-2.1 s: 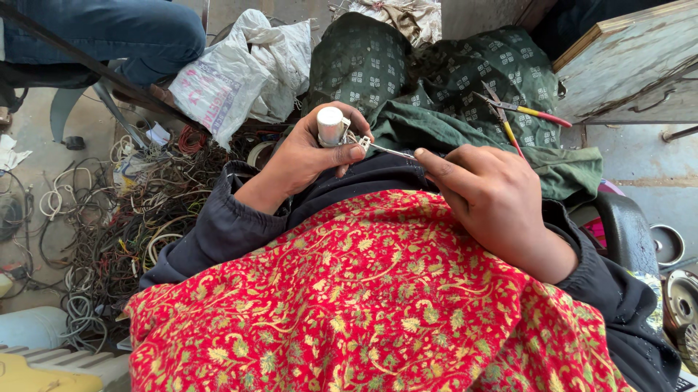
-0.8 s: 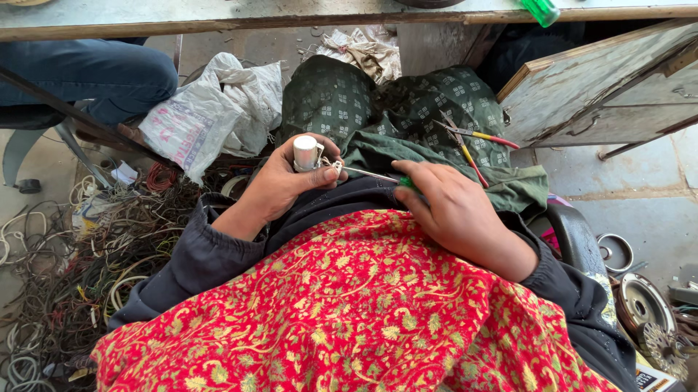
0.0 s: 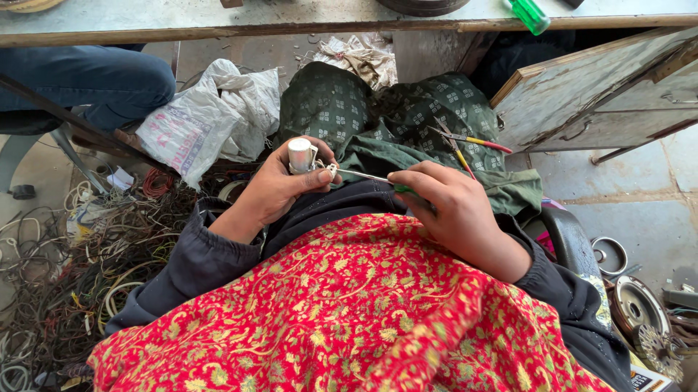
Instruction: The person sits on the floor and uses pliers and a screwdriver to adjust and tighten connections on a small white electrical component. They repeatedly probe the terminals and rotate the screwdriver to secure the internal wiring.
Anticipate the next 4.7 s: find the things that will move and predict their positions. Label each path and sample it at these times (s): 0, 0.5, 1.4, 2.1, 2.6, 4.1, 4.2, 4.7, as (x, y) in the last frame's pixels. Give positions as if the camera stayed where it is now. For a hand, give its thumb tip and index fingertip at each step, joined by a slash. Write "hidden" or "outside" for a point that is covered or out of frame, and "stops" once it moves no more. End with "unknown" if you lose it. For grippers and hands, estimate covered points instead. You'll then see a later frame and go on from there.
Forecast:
left hand: (325, 172)/(327, 154) (326, 173)/(328, 156) (325, 171)/(327, 154) (326, 171)/(328, 158) (326, 171)/(329, 158) (309, 157)/(321, 146) (310, 158)/(322, 145) (316, 162)/(326, 147)

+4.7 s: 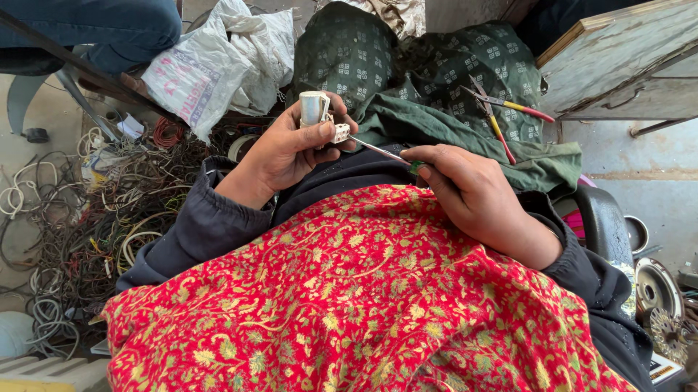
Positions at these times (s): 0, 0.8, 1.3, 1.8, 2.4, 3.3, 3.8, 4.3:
left hand: (329, 125)/(340, 108) (339, 132)/(343, 114) (341, 135)/(344, 117) (341, 135)/(342, 114) (342, 138)/(343, 117) (340, 136)/(341, 117) stops
right hand: (422, 173)/(409, 153) (417, 175)/(414, 150) (417, 177)/(413, 153) (415, 176)/(413, 152) (415, 176)/(413, 152) (415, 178)/(417, 153) (417, 173)/(420, 147) (420, 171)/(421, 144)

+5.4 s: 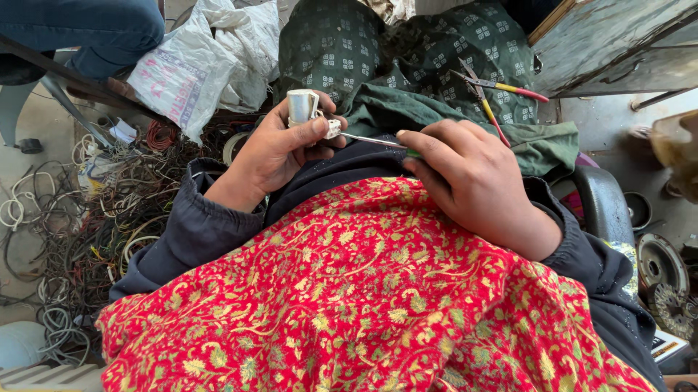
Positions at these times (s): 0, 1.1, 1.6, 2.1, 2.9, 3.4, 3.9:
green-handled screwdriver: (406, 148) (404, 154) (403, 157) (404, 156) (407, 144) (424, 124) (430, 122)
white capacitor with terminal block: (303, 109) (300, 106) (301, 107) (303, 109) (301, 108) (295, 83) hidden
left hand: (320, 123)/(328, 105) (310, 114)/(324, 102) (314, 119)/(326, 103) (324, 127)/(329, 108) (327, 126)/(329, 105) (319, 88)/(321, 74) outside
right hand: (407, 164)/(400, 137) (408, 167)/(403, 137) (412, 168)/(399, 141) (412, 166)/(401, 143) (409, 157)/(409, 129) (427, 138)/(426, 108) (438, 134)/(435, 102)

